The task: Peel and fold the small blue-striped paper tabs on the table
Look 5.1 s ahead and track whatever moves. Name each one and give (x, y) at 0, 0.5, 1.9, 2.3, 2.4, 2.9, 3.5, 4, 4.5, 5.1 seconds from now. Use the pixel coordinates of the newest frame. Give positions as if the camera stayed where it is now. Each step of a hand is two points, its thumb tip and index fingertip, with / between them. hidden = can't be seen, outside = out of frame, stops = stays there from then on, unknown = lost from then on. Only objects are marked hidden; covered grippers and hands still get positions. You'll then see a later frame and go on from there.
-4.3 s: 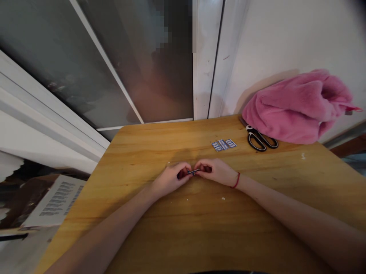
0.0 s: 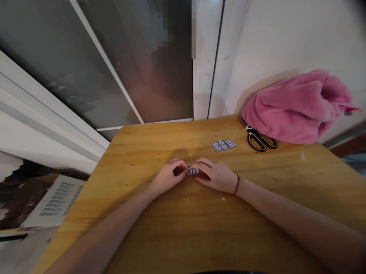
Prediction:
left hand: (188, 171)/(187, 173) (189, 170)/(187, 173) (188, 175)/(192, 171) (189, 177)/(190, 173) (188, 176)/(190, 174) (188, 178)/(189, 174) (192, 171)/(188, 169) (191, 169)/(187, 170) (187, 167)/(188, 168) (189, 171)/(188, 170)

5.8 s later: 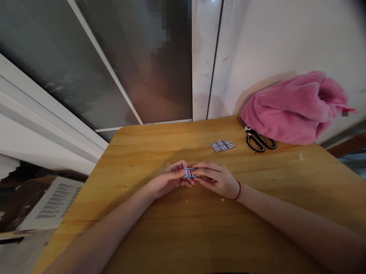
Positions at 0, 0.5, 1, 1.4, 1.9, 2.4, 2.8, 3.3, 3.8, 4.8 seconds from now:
blue-striped paper tab: (191, 173) (191, 173) (201, 151) (207, 148) stops
left hand: (187, 172)/(187, 171) (187, 172)/(187, 171) (178, 159)/(186, 161) (177, 159)/(186, 162) (178, 160)/(187, 162) (179, 161)/(188, 164) (180, 161)/(188, 165) (180, 162)/(188, 165) (179, 163)/(188, 164) (172, 158)/(176, 156)
right hand: (198, 179)/(191, 174) (199, 179)/(190, 174) (208, 157)/(201, 152) (210, 151)/(206, 148) (209, 152)/(206, 151) (208, 153)/(207, 151) (208, 153)/(208, 152) (209, 152)/(209, 150) (208, 152)/(210, 150) (209, 152)/(210, 145)

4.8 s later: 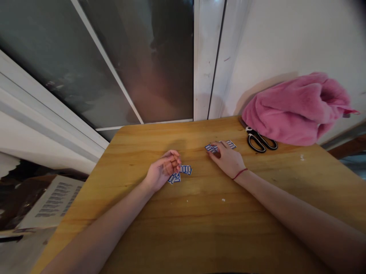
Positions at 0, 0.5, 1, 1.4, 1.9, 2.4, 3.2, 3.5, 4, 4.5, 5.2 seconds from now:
blue-striped paper tab: (186, 170) (186, 170) (186, 170) (185, 170) (188, 172) (193, 171) stops
left hand: (173, 158)/(177, 156) (174, 158)/(177, 156) (175, 159)/(177, 158) (187, 173)/(186, 166) (189, 173)/(189, 171) (188, 170)/(189, 170) (186, 165)/(186, 166) (188, 169)/(188, 169) (190, 171)/(190, 171) (190, 172)/(192, 172) (176, 170)/(178, 164)
right hand: (210, 152)/(211, 146) (209, 152)/(212, 150) (210, 152)/(211, 149) (208, 155)/(205, 152) (194, 176)/(193, 168) (196, 173)/(199, 176) (195, 174)/(200, 177) (195, 173)/(201, 176) (196, 172)/(200, 175) (196, 172)/(198, 172) (196, 170)/(200, 171)

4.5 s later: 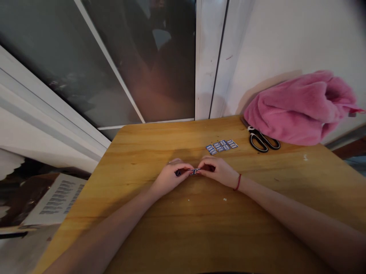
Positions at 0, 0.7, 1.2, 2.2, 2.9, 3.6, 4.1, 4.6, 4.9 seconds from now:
blue-striped paper tab: (177, 174) (177, 174) (180, 175) (188, 164) (185, 161) (187, 162) (190, 163) (194, 166) (194, 168)
left hand: (192, 171)/(194, 171) (177, 169)/(180, 163) (175, 180)/(175, 169) (187, 166)/(186, 165) (186, 164)/(185, 164) (187, 165)/(188, 166) (184, 161)/(188, 160) (187, 167)/(189, 166) (188, 166)/(188, 167)

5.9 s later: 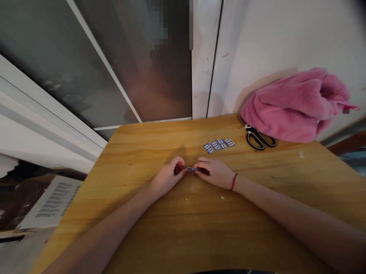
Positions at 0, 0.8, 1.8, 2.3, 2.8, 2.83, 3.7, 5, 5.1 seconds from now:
blue-striped paper tab: (192, 170) (192, 169) (192, 168) (191, 168) (188, 171) (188, 171) (200, 151) stops
blue-striped paper tab: (190, 170) (191, 169) (191, 168) (190, 168) (187, 171) (187, 171) (199, 151) stops
left hand: (186, 169)/(185, 167) (187, 170)/(187, 171) (186, 170)/(187, 170) (185, 167)/(185, 170) (185, 168)/(184, 171) (185, 168)/(184, 171) (182, 162)/(183, 161) (183, 164)/(184, 166) (183, 164)/(184, 166)
right hand: (196, 171)/(193, 171) (197, 170)/(194, 170) (197, 168)/(195, 168) (196, 169)/(194, 167) (196, 177)/(190, 173) (196, 177)/(190, 173) (203, 156)/(202, 155) stops

